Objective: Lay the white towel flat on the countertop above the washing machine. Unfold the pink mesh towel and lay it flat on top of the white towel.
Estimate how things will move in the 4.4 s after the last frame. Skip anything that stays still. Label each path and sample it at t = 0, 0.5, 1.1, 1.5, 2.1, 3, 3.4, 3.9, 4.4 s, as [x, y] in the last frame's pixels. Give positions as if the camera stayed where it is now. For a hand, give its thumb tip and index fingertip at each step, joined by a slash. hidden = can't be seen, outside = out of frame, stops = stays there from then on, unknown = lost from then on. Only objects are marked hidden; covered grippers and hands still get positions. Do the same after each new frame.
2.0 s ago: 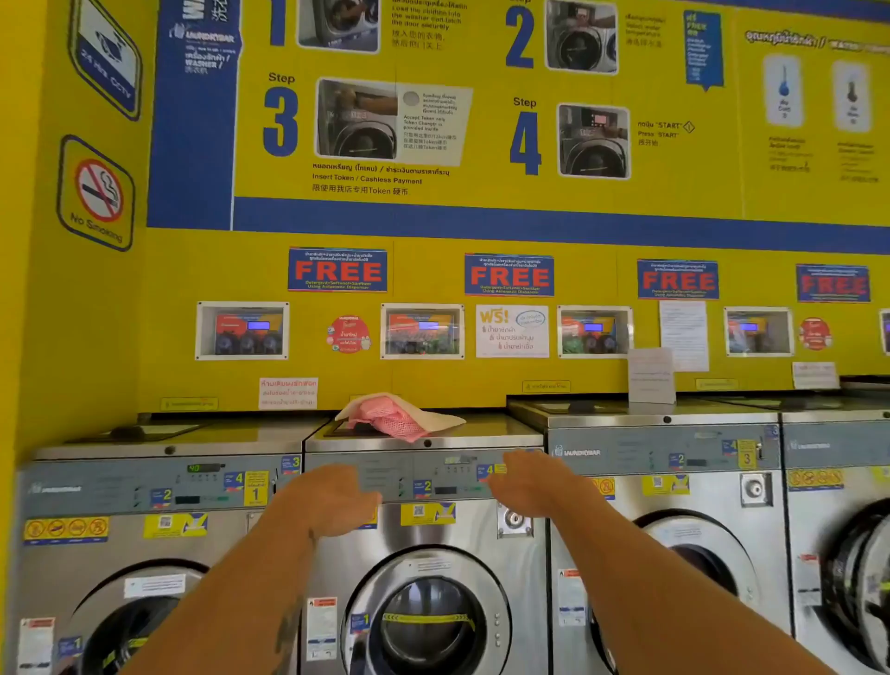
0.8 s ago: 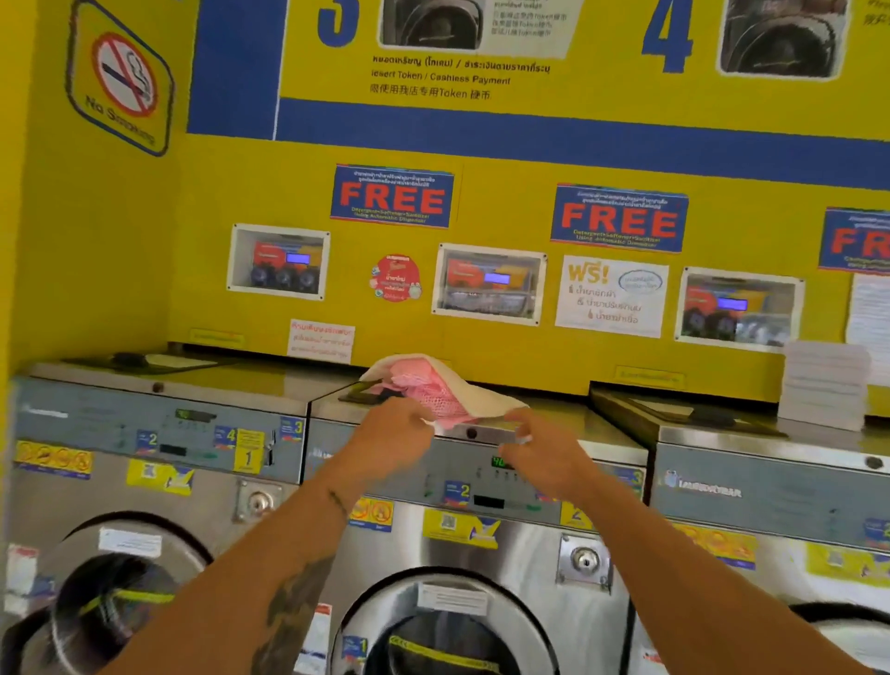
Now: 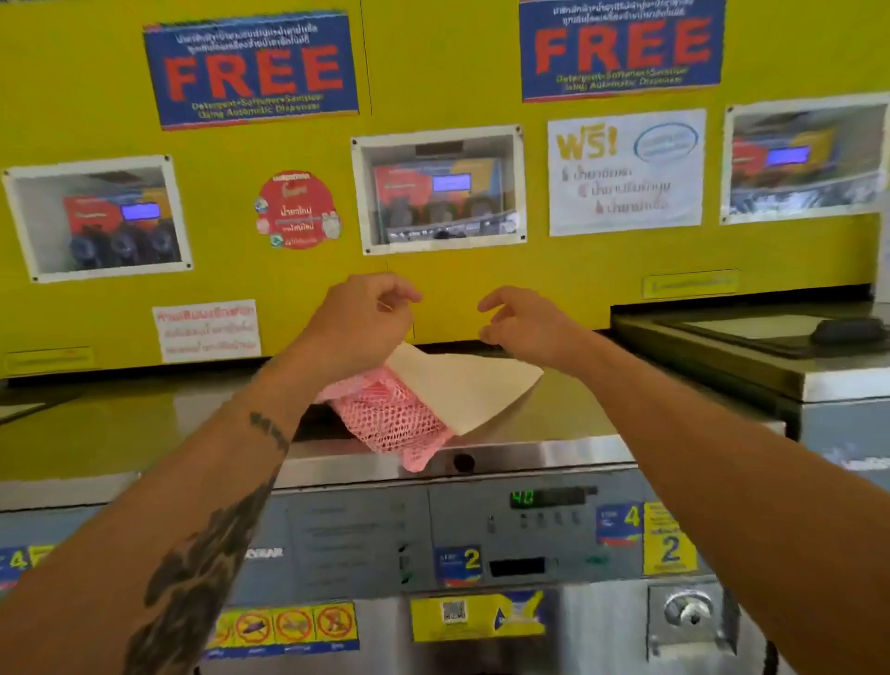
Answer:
white towel: [456, 385] [432, 401] [548, 295] [559, 344] stops
pink mesh towel: [389, 415] [389, 415] [389, 415] [389, 415] [366, 359] [430, 342] [564, 343] [576, 328] [485, 297]
pink mesh towel: hidden hidden hidden hidden hidden hidden [446, 376] [421, 373] [362, 361]
left hand: [408, 305]/[421, 297] [401, 369]/[402, 362] [503, 279]/[506, 281] [518, 362]/[522, 356] [374, 336]/[381, 328] [423, 373]/[417, 309] [413, 333]/[421, 313] [384, 343]/[399, 326] [294, 296]/[300, 292]
right hand: [481, 329]/[479, 310] [460, 373]/[450, 358] [569, 283]/[564, 284] [541, 368]/[544, 353] [387, 347]/[394, 324] [459, 365]/[444, 345] [605, 341]/[612, 309] [566, 363]/[576, 369] [418, 367]/[406, 362]

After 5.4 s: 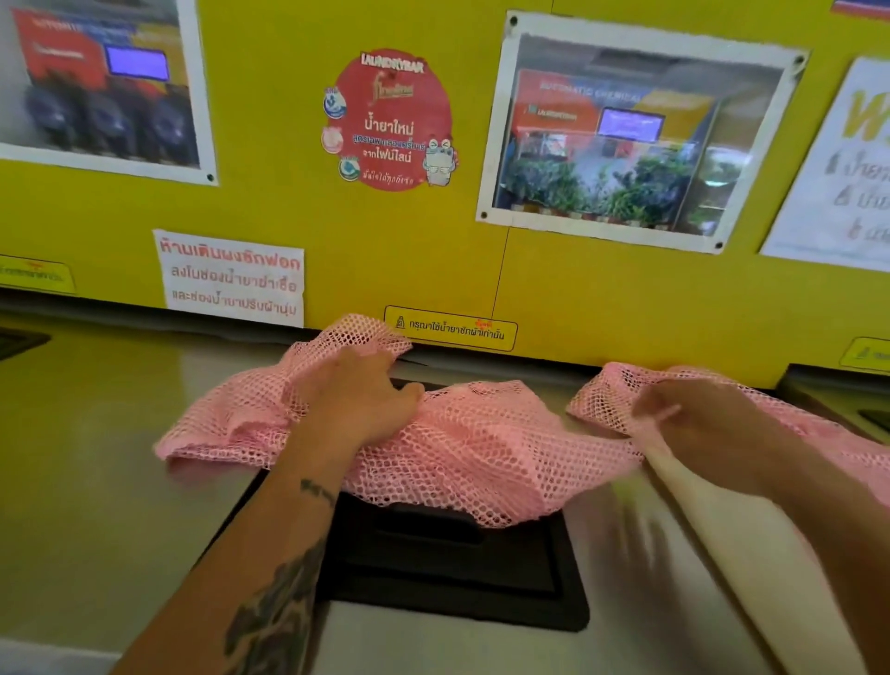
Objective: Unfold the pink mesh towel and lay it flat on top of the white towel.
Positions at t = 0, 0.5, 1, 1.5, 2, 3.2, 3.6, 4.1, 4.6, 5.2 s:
pink mesh towel: [410, 445] [409, 458] [476, 545] [441, 459] [450, 456] [489, 533] [443, 541] [401, 543] [393, 548] [389, 525]
left hand: [425, 384]/[397, 353] [467, 427]/[465, 401] [468, 509]/[490, 514] [398, 445]/[396, 389] [409, 476]/[448, 423] [348, 467]/[350, 404] [246, 452]/[264, 397] [223, 417]/[226, 411] [236, 461]/[238, 448] [201, 463]/[213, 422]
right hand: [664, 424]/[631, 428] [538, 419]/[517, 414] [521, 410]/[509, 397] [547, 420]/[538, 406] [523, 449]/[503, 447] [482, 460]/[464, 414] [378, 407]/[351, 413] [318, 400]/[305, 388] [290, 435]/[284, 445] [339, 409]/[337, 384]

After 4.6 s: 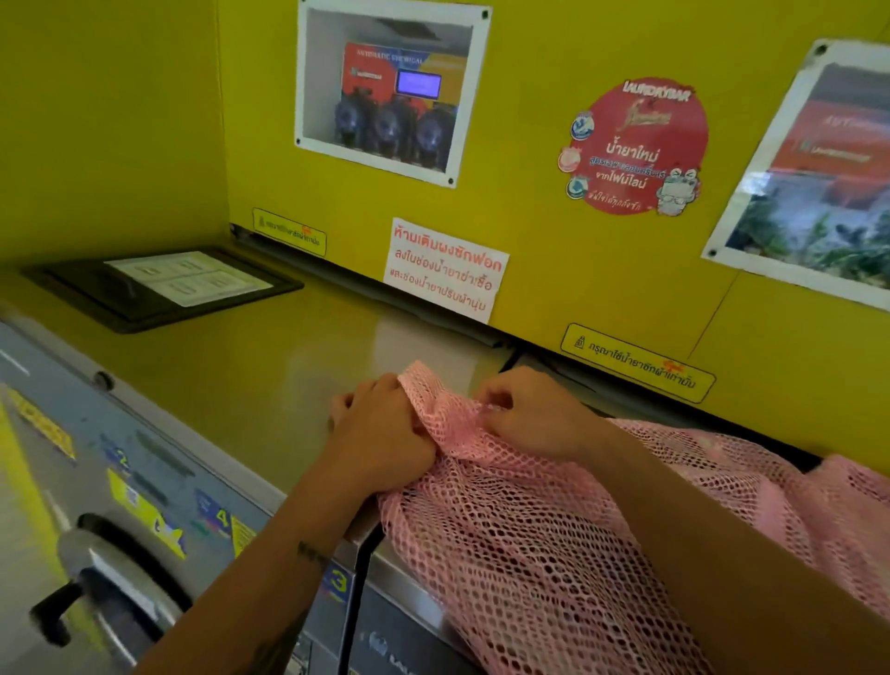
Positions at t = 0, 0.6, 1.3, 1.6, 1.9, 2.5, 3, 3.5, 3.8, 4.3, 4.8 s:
pink mesh towel: [556, 557] [546, 533] [511, 509] [529, 538] [534, 547] [506, 538] [506, 538] [511, 529] [503, 550] [529, 570] [592, 500]
left hand: [438, 423]/[438, 413] [409, 416]/[423, 385] [473, 402]/[481, 364] [520, 473]/[508, 429] [528, 435]/[520, 395] [484, 403]/[465, 379] [483, 384]/[470, 388] [451, 313]/[447, 309] [493, 391]/[492, 370] [512, 441]/[498, 406] [738, 494]/[752, 464]
right hand: [482, 417]/[477, 423] [517, 407]/[518, 385] [514, 408]/[512, 387] [578, 484]/[577, 437] [646, 527]/[644, 475] [654, 500]/[664, 469] [653, 507]/[678, 478] [659, 507]/[681, 477] [653, 509]/[679, 482] [710, 567]/[722, 515] outside

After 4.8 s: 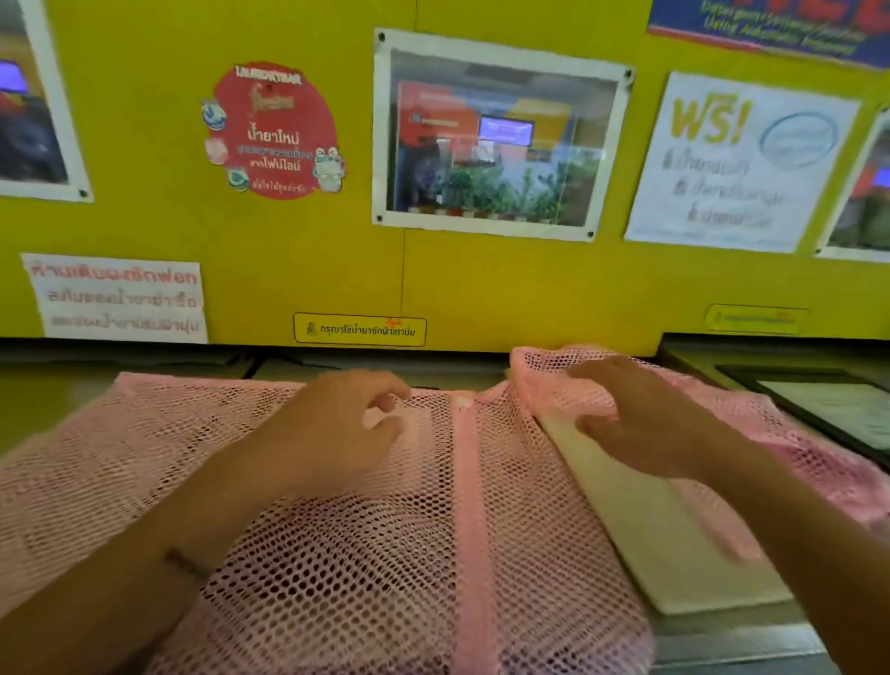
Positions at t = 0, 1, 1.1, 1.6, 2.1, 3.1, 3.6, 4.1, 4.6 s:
pink mesh towel: [744, 431] [797, 445] [791, 392] [762, 393] [683, 417] [654, 486] [640, 519] [650, 479] [586, 420]
left hand: [408, 414]/[418, 385] [645, 364]/[656, 363] [620, 324]/[636, 317] [644, 416]/[649, 411] [584, 417]/[609, 392] unknown
right hand: [572, 419]/[563, 364] [788, 422]/[775, 422] [786, 358]/[789, 356] [692, 324]/[664, 303] [668, 367]/[663, 377] [617, 340]/[589, 328] [515, 368]/[510, 366] [543, 335]/[534, 325] [443, 230]/[444, 230]

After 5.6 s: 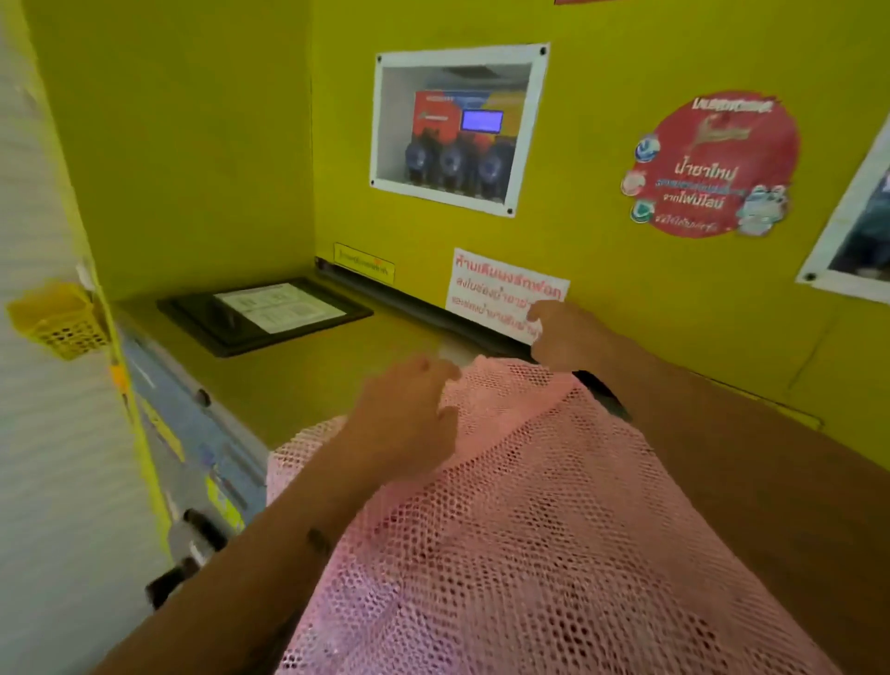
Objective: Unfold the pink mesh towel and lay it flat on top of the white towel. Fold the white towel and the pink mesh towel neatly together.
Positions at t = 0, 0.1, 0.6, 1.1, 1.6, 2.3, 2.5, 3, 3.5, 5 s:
pink mesh towel: [542, 543] [566, 551] [597, 591] [617, 588] [632, 665] outside outside [578, 590] [405, 518] [516, 435]
left hand: [456, 403]/[460, 361] [494, 448]/[488, 406] [491, 447]/[483, 409] outside outside outside outside [535, 671]/[554, 639] [287, 442]/[318, 428] outside
right hand: [537, 351]/[532, 318] [553, 380]/[550, 368] [805, 573]/[752, 519] outside outside outside outside [661, 370]/[644, 362] [483, 329]/[472, 318] outside

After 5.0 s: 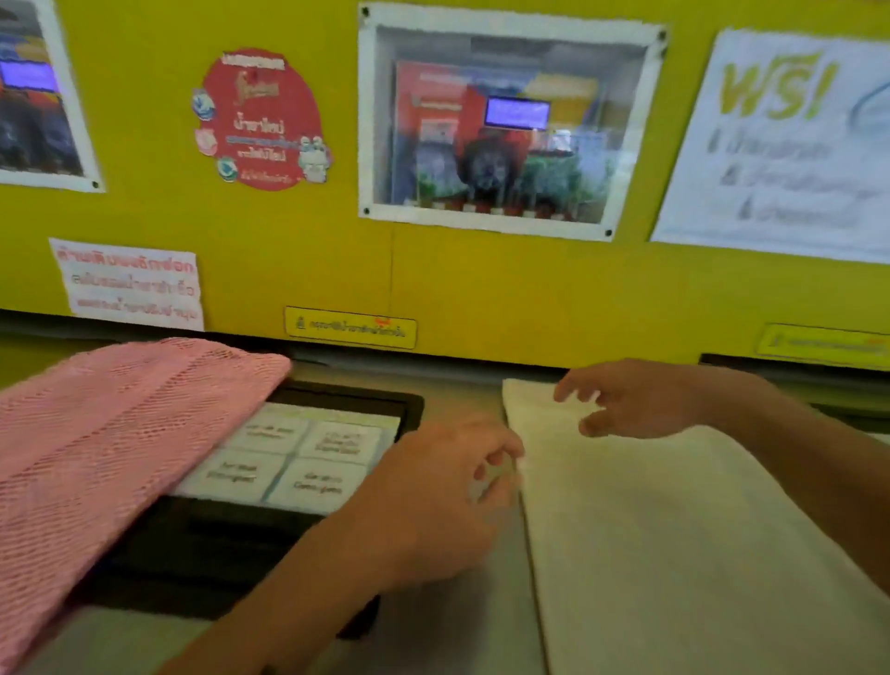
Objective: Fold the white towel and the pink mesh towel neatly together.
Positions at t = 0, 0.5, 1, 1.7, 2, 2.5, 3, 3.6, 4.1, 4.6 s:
white towel: [681, 543] [646, 523] [558, 522] [105, 453] outside outside outside outside outside outside
pink mesh towel: [104, 445] [104, 445] [104, 445] [104, 445] [104, 445] [104, 445] outside outside outside [6, 454]
left hand: [524, 469]/[535, 446] [521, 510]/[528, 465] [475, 518]/[480, 501] outside/[42, 440] outside outside outside outside outside outside
right hand: [573, 425]/[550, 399] [611, 465]/[592, 432] [569, 458]/[560, 448] [296, 311]/[298, 313] [85, 400]/[99, 359] outside/[2, 487] outside outside outside outside

